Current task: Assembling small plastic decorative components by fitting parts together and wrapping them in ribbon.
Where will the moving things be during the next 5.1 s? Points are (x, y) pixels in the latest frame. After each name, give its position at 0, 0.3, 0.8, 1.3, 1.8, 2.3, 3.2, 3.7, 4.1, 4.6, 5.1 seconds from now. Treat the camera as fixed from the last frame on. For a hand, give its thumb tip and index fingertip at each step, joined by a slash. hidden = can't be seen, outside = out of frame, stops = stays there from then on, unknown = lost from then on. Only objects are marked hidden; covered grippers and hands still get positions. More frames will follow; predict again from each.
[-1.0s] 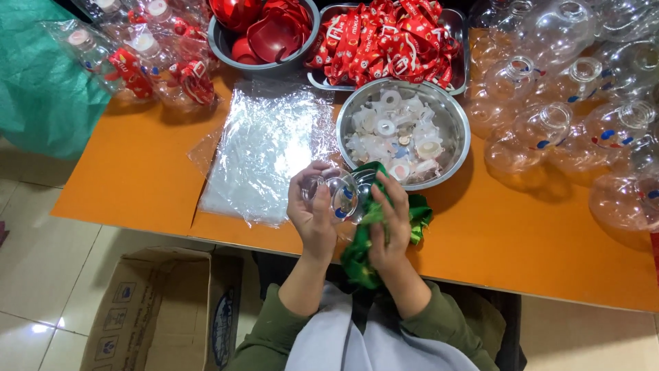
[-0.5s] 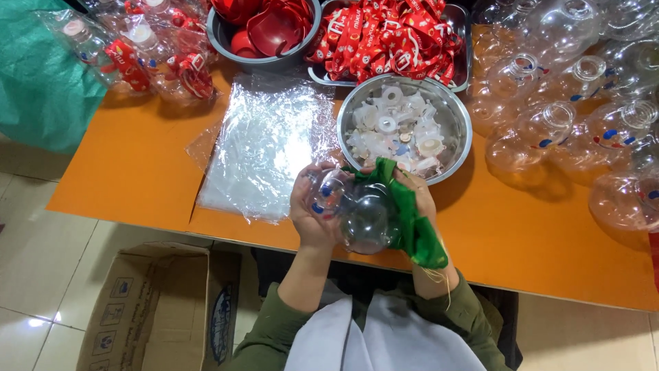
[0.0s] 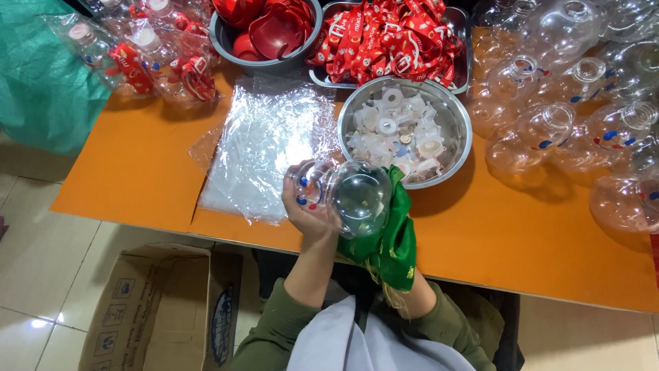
clear plastic figure bottle with painted face: (344, 196) (331, 183) (330, 195) (347, 209) (349, 219) (339, 202) (340, 208) (353, 231) (330, 203) (334, 206) (335, 194)
green cloth with gold trim: (389, 239) (375, 246) (372, 247) (382, 245) (383, 255) (376, 242) (386, 252) (384, 251) (376, 236) (383, 245) (394, 232)
left hand: (285, 180)/(297, 168) (268, 187)/(274, 169) (274, 195)/(279, 187) (304, 197)/(309, 186) (337, 199)/(338, 190) (283, 192)/(298, 182) (276, 204)/(284, 186) (342, 234)/(344, 176) (316, 198)/(313, 173) (309, 194)/(305, 170) (324, 189)/(314, 167)
right hand: (378, 196)/(363, 197) (376, 210)/(364, 211) (355, 237)/(348, 217) (381, 219)/(366, 196) (375, 207)/(371, 192) (341, 261)/(341, 232) (396, 223)/(386, 208) (371, 203)/(373, 193) (338, 273)/(346, 228) (392, 232)/(390, 217) (388, 228)/(390, 222)

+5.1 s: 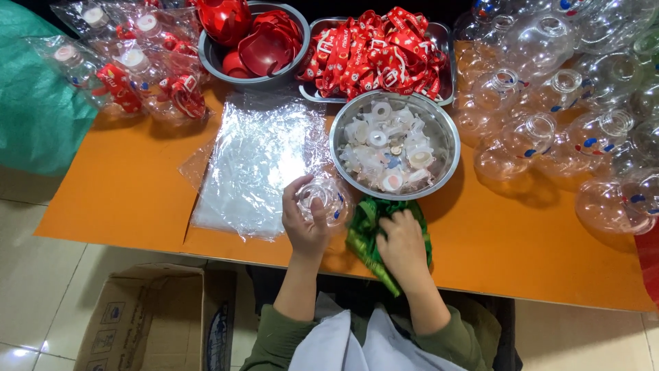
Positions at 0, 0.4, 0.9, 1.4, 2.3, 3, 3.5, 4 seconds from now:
red curved plastic shell piece: (265, 52) (265, 52) (265, 52) (265, 52) (245, 48) (315, 180) (329, 222) (332, 238)
left hand: (314, 200)/(305, 178) (334, 191)/(324, 174) (304, 186)/(314, 165) (274, 96)/(272, 97) (236, 62)/(243, 59) (265, 166)/(281, 151) (328, 236)/(299, 183) (322, 248)/(307, 192)
right hand: (380, 235)/(381, 229) (375, 247)/(377, 230) (359, 172)/(360, 163) (296, 114)/(296, 110) (281, 77)/(268, 38) (332, 198)/(338, 185) (358, 262)/(357, 236) (399, 218)/(424, 212)

